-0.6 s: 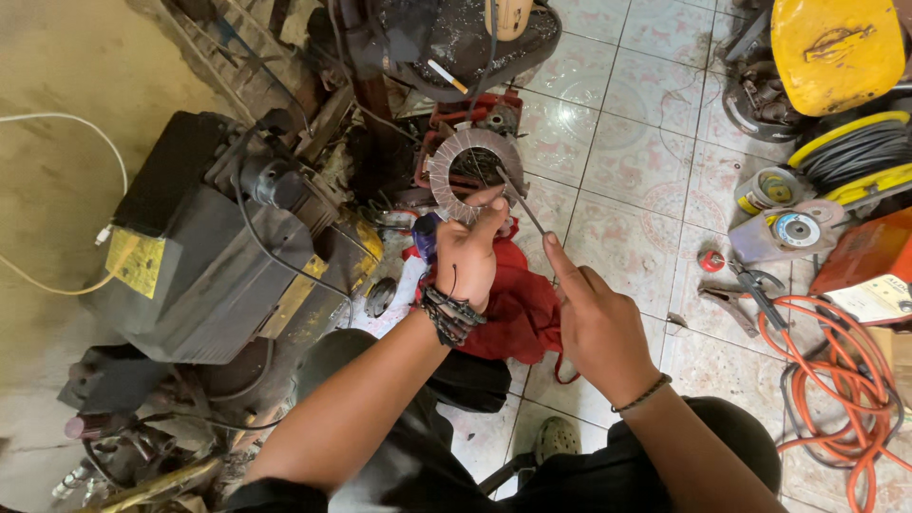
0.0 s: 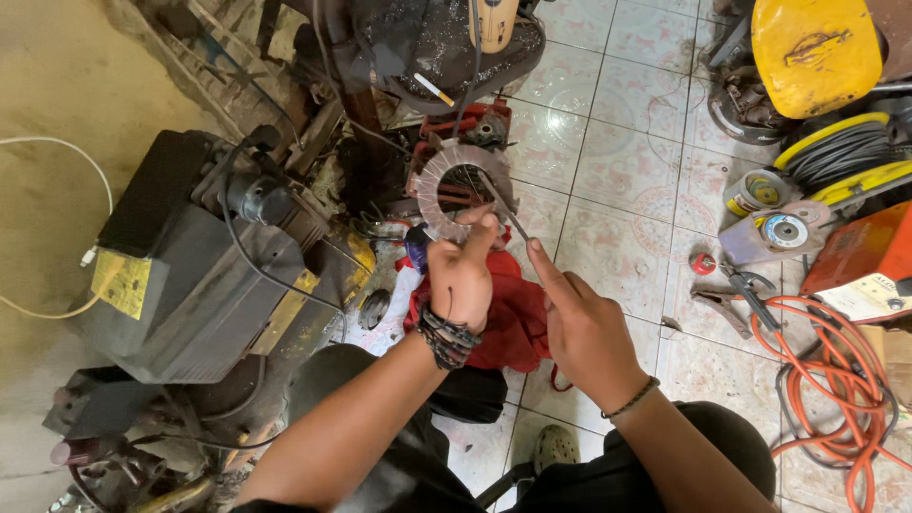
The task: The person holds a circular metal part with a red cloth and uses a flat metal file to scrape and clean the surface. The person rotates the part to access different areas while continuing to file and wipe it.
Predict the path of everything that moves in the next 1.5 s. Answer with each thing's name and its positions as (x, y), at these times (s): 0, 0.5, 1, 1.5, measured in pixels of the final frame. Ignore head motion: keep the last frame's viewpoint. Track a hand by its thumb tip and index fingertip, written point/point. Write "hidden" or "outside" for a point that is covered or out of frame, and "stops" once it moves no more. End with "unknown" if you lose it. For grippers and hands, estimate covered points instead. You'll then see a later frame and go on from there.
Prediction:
ring-shaped metal clutch plate: (462, 191) (450, 187) (442, 182) (456, 188)
left hand: (488, 225)/(496, 242) (474, 221)/(489, 249) (464, 218)/(477, 239) (477, 223)/(488, 248)

